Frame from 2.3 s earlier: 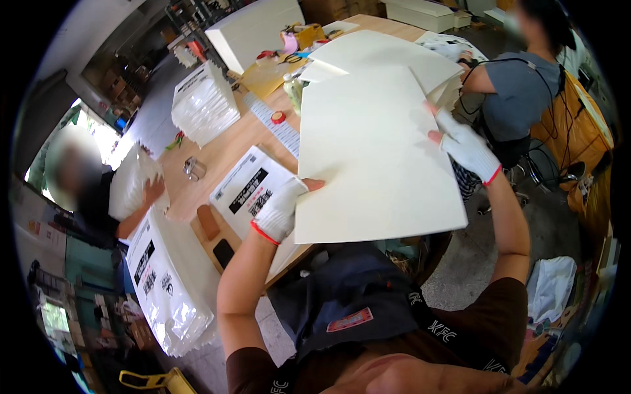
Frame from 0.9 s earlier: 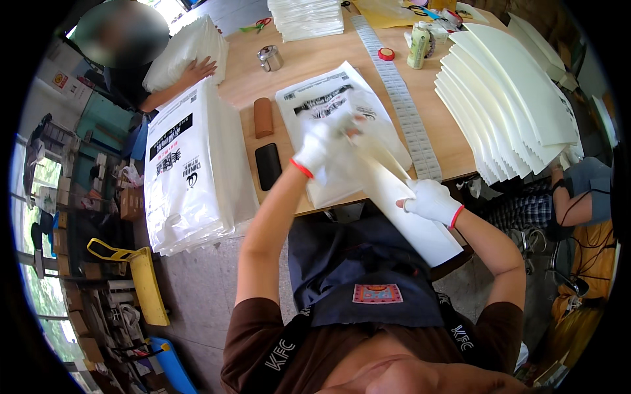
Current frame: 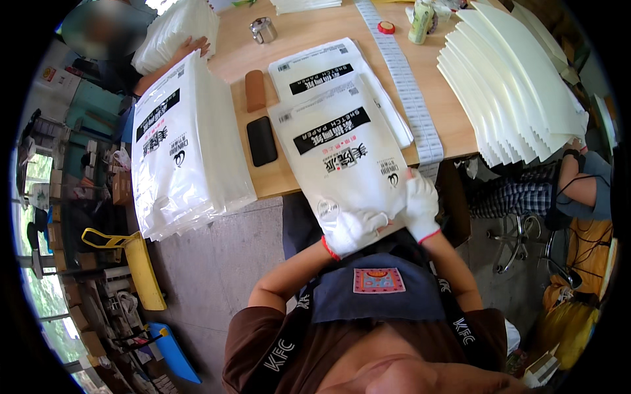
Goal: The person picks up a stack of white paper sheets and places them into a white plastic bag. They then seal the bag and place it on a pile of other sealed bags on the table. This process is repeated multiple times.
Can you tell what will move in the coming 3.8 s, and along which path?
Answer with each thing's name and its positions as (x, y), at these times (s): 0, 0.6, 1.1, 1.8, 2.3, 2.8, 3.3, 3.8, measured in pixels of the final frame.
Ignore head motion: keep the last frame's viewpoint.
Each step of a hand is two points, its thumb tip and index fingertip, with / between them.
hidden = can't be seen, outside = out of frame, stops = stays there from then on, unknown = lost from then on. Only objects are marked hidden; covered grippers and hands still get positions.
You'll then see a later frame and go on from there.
printed white plastic bag: (340, 153) (347, 183) (338, 142) (344, 141) stops
long strip of label stickers: (406, 87) (406, 87) (406, 87) (406, 87) (421, 112) (451, 122) (429, 114) (396, 91)
left hand: (385, 225)/(387, 221) (318, 262)/(312, 265) (363, 206)/(366, 205) (296, 197)/(291, 195) (303, 208)/(298, 204) (422, 207)/(423, 200) (429, 194)/(430, 192) (403, 200)/(401, 191)
right hand: (407, 190)/(410, 171) (406, 246)/(414, 243) (389, 173)/(386, 177) (397, 189)/(394, 189) (428, 191)/(431, 184) (445, 187)/(453, 169) (442, 211)/(449, 207) (429, 168)/(430, 166)

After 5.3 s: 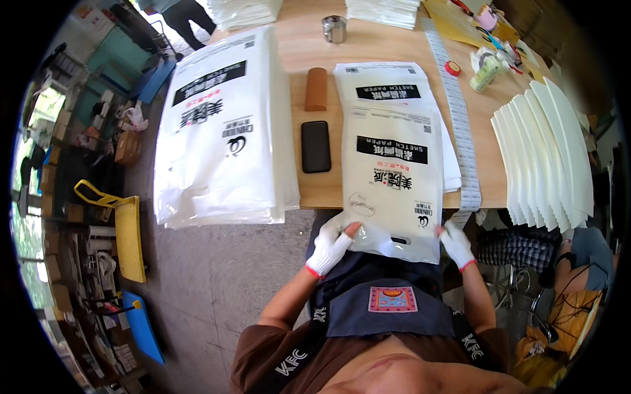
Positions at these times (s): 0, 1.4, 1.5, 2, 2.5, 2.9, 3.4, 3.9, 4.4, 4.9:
printed white plastic bag: (392, 179) (224, 120) stops
stack of white paper sheets: hidden (580, 152) (579, 152) (586, 174) (513, 183) (486, 178) (441, 188) (442, 228) (415, 205) (387, 213)
printed white plastic bag: (386, 94) (386, 94) (386, 94) (386, 94) (386, 94) (386, 94) (381, 126) (412, 135) (407, 157) (384, 193)
left hand: (356, 225)/(360, 220) (390, 217)/(393, 212) (422, 210)/(426, 206) (556, 157)/(553, 176) (474, 177)/(472, 161) (451, 243)/(465, 211) (394, 138)/(397, 134) (453, 197)/(461, 195) (431, 216)/(434, 214) (338, 262)/(334, 261)
right hand: (436, 231)/(444, 229) (571, 202)/(577, 193) (568, 201)/(575, 190) (572, 206)/(575, 201) (537, 218)/(539, 197) (472, 209)/(470, 203) (455, 221)/(460, 205) (448, 201)/(444, 199) (422, 230)/(427, 216) (432, 268)/(439, 262)

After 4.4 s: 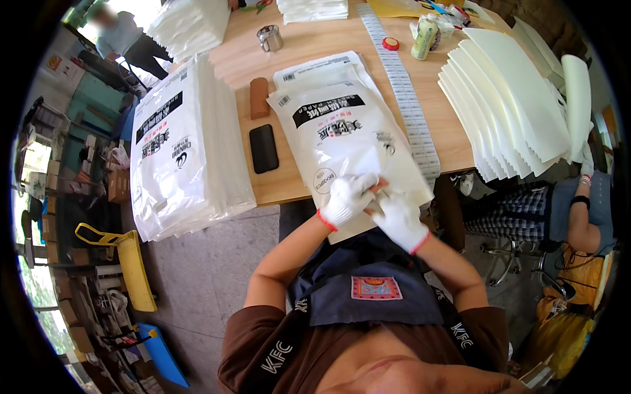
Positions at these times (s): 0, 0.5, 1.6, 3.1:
long strip of label stickers: (405, 91) (405, 91) (416, 126) (396, 87)
stack of white paper sheets: (363, 182) (343, 197) hidden hidden
printed white plastic bag: (345, 138) (337, 178) (364, 164) (344, 156)
left hand: (378, 189)/(381, 187) (305, 252)/(301, 252) (379, 221)/(375, 216) (329, 230)/(330, 228)
right hand: (377, 206)/(378, 191) (402, 244)/(410, 237) (427, 211)/(428, 205) (313, 106)/(315, 108)

